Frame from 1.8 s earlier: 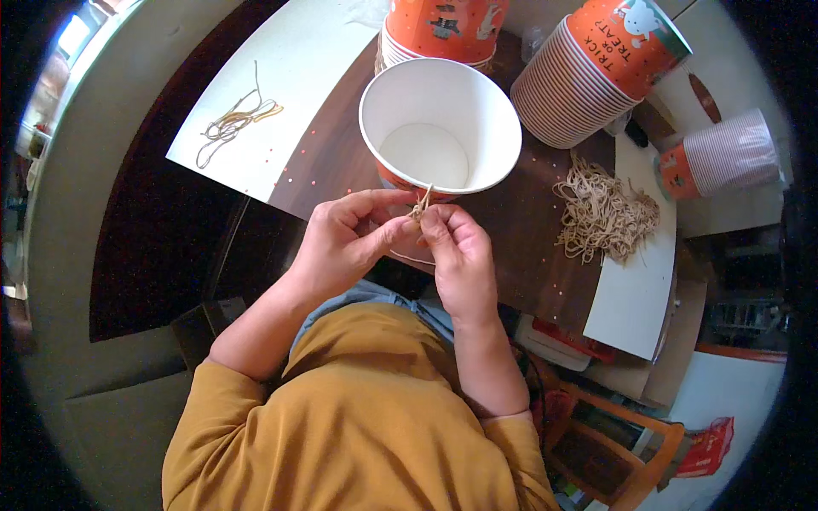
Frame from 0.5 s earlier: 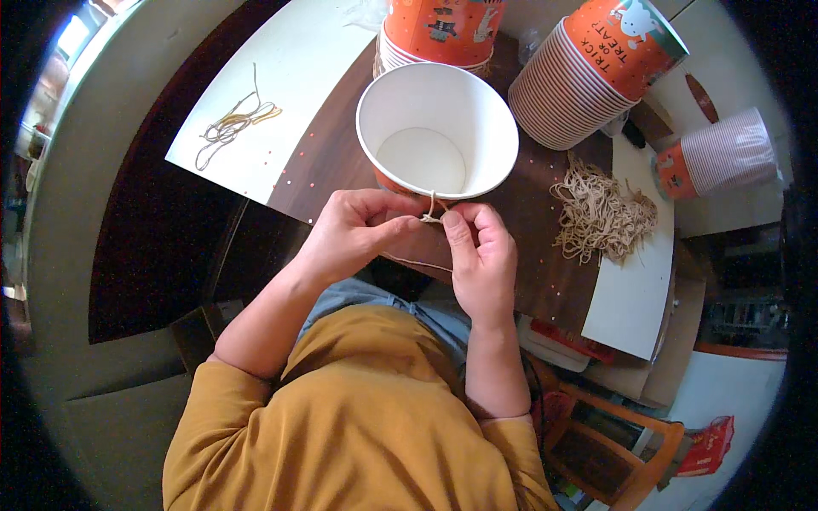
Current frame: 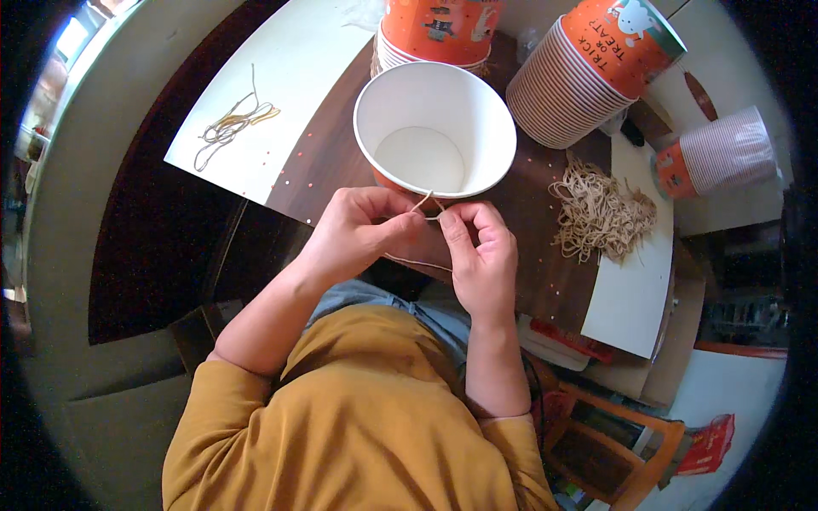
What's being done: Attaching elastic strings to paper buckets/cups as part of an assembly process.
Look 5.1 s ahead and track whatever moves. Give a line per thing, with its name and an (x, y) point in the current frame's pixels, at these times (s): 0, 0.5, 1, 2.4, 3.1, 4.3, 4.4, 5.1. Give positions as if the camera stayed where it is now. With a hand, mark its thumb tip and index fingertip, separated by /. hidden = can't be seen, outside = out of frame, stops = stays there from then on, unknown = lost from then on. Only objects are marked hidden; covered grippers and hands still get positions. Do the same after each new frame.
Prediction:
orange Halloween paper bucket: (433, 134) (433, 134) (433, 134) (434, 132) (450, 147) (466, 148) (466, 148) (481, 178)
beige elastic string: (428, 217) (425, 218) (408, 219) (406, 233) (431, 307) (474, 143) (478, 149) (524, 151)
left hand: (414, 219)/(413, 225) (404, 210)/(408, 222) (393, 205)/(407, 215) (386, 244)/(388, 255) (362, 454)/(361, 443) (443, 114)/(432, 134) (468, 119)/(457, 134) (432, 131)/(445, 109)
right hand: (445, 213)/(445, 217) (449, 209)/(448, 209) (429, 213)/(424, 211) (435, 222)/(446, 206) (452, 218)/(459, 208) (557, 141)/(582, 107) (545, 125)/(541, 73) (512, 141)/(513, 144)

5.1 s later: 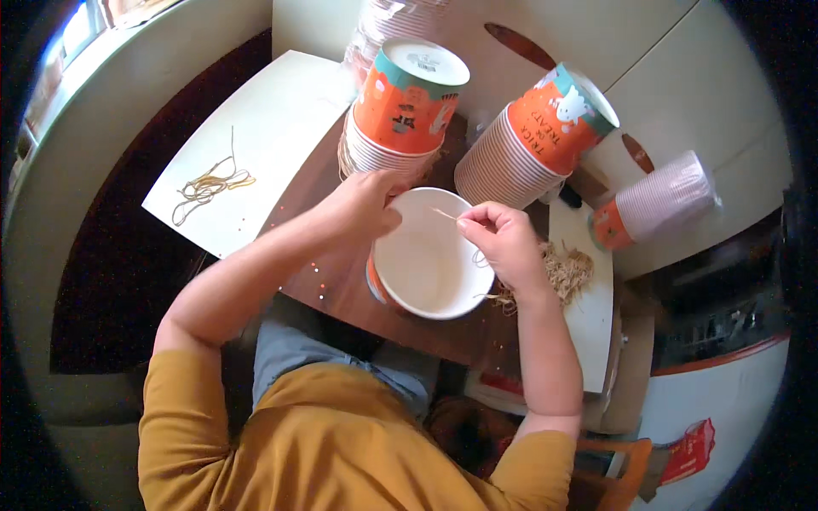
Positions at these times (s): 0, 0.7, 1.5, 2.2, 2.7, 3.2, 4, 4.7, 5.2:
orange Halloween paper bucket: (431, 253) (396, 295) (390, 291) (398, 293) (413, 300) (425, 308) (414, 306) stops
beige elastic string: (468, 230) (449, 364) (434, 369) (455, 357) (479, 346) (449, 260) (408, 263) (383, 262) (378, 257)
left hand: (391, 214)/(403, 193) (380, 226)/(371, 221) (370, 224)/(365, 214) (367, 233)/(370, 222) (369, 247)/(373, 231) (422, 289)/(422, 255) (394, 273)/(387, 263) (354, 253)/(360, 244) (357, 258)/(367, 247)
right hand: (458, 222)/(458, 224) (454, 261)/(452, 260) (458, 260)/(455, 262) (462, 257)/(460, 261) (464, 250)/(465, 243) (461, 243)/(445, 233) (420, 265)/(422, 260) (390, 263)/(387, 273) (382, 258)/(381, 266)

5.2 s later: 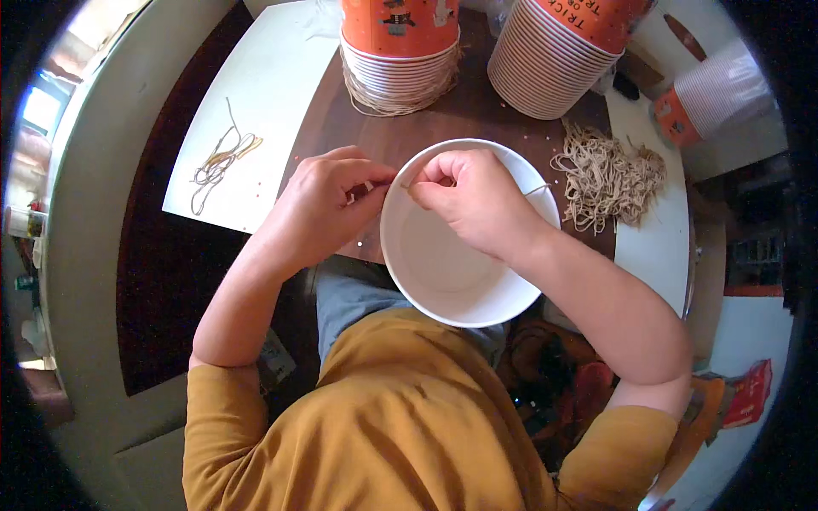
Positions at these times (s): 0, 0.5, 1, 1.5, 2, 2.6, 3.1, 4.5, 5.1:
orange Halloween paper bucket: (465, 236) (492, 207) (487, 192) (466, 214) (471, 200) (463, 201) (512, 190) (403, 136) (408, 137)
beige elastic string: (409, 187) (414, 191) (438, 244) (402, 222) (402, 215) (400, 227) (460, 231) (394, 200) (401, 180)
left hand: (382, 193)/(392, 178) (392, 199)/(394, 190) (399, 204)/(406, 220) (404, 231)/(410, 229) (392, 237)/(400, 230) (389, 250)/(384, 243) (452, 243)/(452, 232) (411, 228)/(406, 221) (415, 233)/(414, 218)
right hand: (415, 187)/(416, 196) (427, 199)/(433, 195) (456, 284)/(469, 254) (445, 148)/(447, 126) (425, 234)/(431, 227) (419, 248)/(421, 237) (479, 256)/(483, 244) (436, 217)/(417, 210) (443, 220)/(423, 212)

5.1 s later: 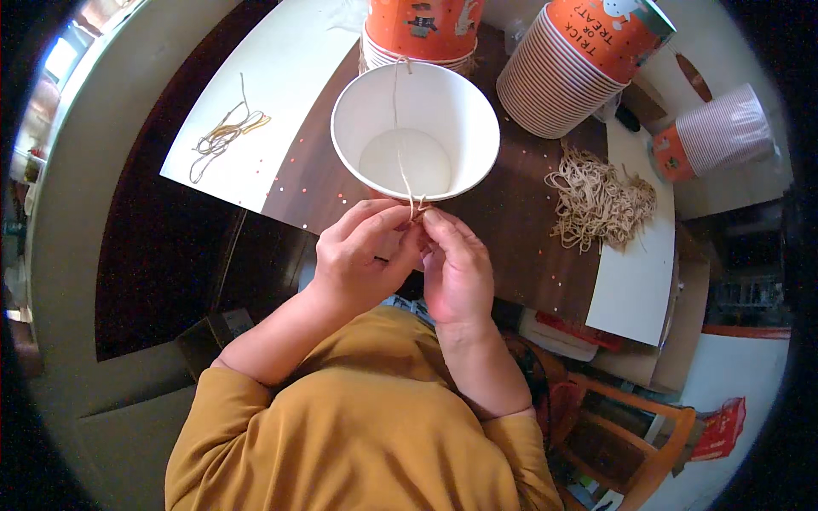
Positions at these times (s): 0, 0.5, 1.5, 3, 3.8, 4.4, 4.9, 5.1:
orange Halloween paper bucket: (415, 133) (415, 132) (415, 130) outside outside stops
beige elastic string: (403, 172) (409, 168) (406, 138) (441, 25) hidden hidden hidden hidden
clear drinking bottle: hidden hidden hidden hidden hidden hidden (52, 120) (147, 89)
left hand: (409, 225)/(411, 209) (400, 226)/(401, 217) (410, 203)/(398, 205) outside (33, 184)/(21, 208) unknown
right hand: (437, 217)/(419, 207) (443, 208)/(426, 204) (404, 216)/(413, 198) outside (608, 196)/(611, 179) (618, 144)/(616, 135) (523, 50)/(526, 40) outside

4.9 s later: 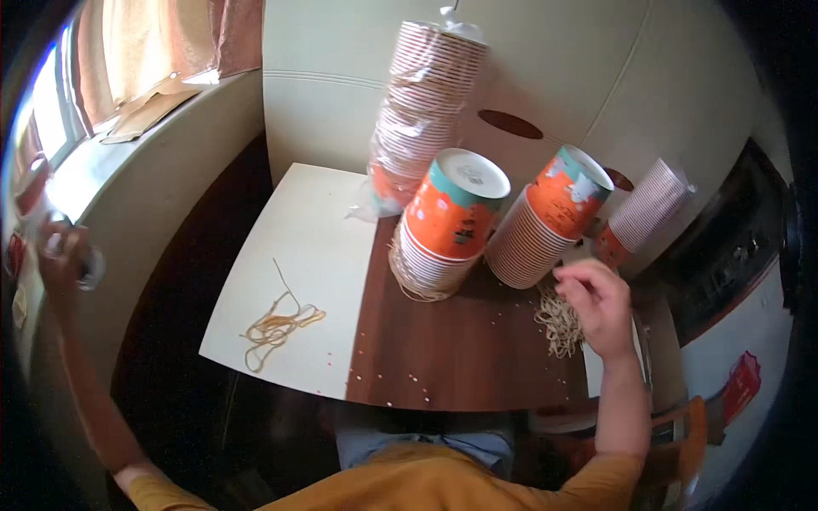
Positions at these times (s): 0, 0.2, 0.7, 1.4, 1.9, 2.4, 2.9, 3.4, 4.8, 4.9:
clear drinking bottle: (61, 233) (335, 326) (486, 421) (509, 421) (552, 409) (565, 399) (574, 395) (582, 391) (499, 408) (499, 400)
pink and white bottle lid: (35, 187) (364, 289) (529, 396) (612, 365) (609, 362) (604, 366) (605, 370) (606, 371) (543, 387) (542, 378)
left hand: (76, 233)/(57, 220) (316, 347)/(290, 297) (490, 466)/(498, 417) (509, 452)/(541, 399) (587, 423)/(647, 398) (629, 425)/(678, 410) (640, 425)/(689, 418) (656, 436)/(708, 429) (505, 447)/(517, 394) (502, 438)/(512, 388)
right hand: (566, 284)/(563, 274) (554, 303)/(534, 247) (555, 439)/(537, 421) (618, 422)/(638, 395) (610, 416)/(637, 365) (616, 407)/(636, 360) (607, 417)/(636, 364) (608, 419)/(639, 367) (569, 437)/(570, 384) (564, 426)/(565, 377)

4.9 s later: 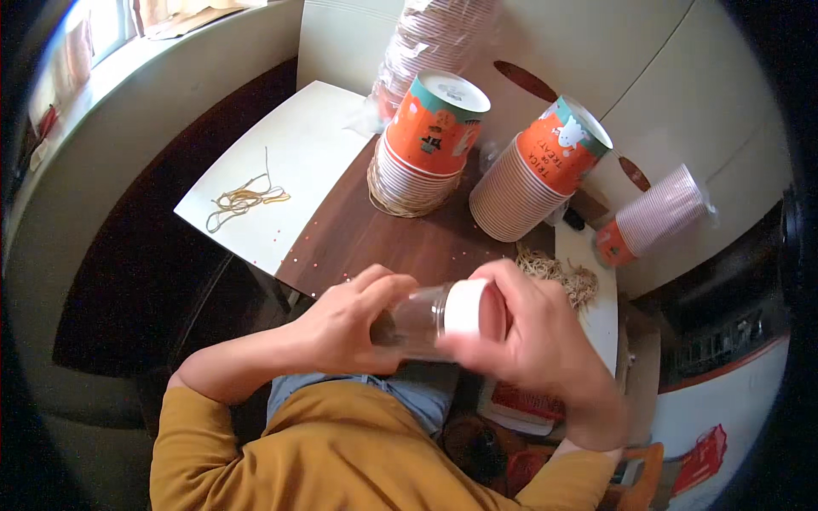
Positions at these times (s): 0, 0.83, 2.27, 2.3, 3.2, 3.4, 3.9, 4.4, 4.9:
clear drinking bottle: (417, 323) (45, 118) hidden hidden hidden hidden hidden hidden hidden
orange Halloween paper bucket: (562, 144) (562, 144) (580, 129) (580, 121) (422, 264) (432, 274) (452, 271) stops
beige elastic string: hidden hidden hidden hidden hidden hidden hidden (530, 288) (589, 278)
left hand: (392, 356)/(416, 292) (102, 72)/(97, 73) (188, 149)/(186, 122) (197, 156)/(196, 128) (372, 244)/(394, 205) (380, 255)/(393, 215) (429, 256)/(438, 219) (458, 258)/(468, 235) (437, 249)/(447, 229)
right hand: (449, 350)/(473, 290) (495, 302)/(482, 309) (604, 110)/(612, 106) (610, 107)/(618, 103) (535, 306)/(534, 308) (541, 290)/(545, 296) (540, 282)/(543, 286) (531, 283)/(538, 291) (629, 257)/(623, 258)

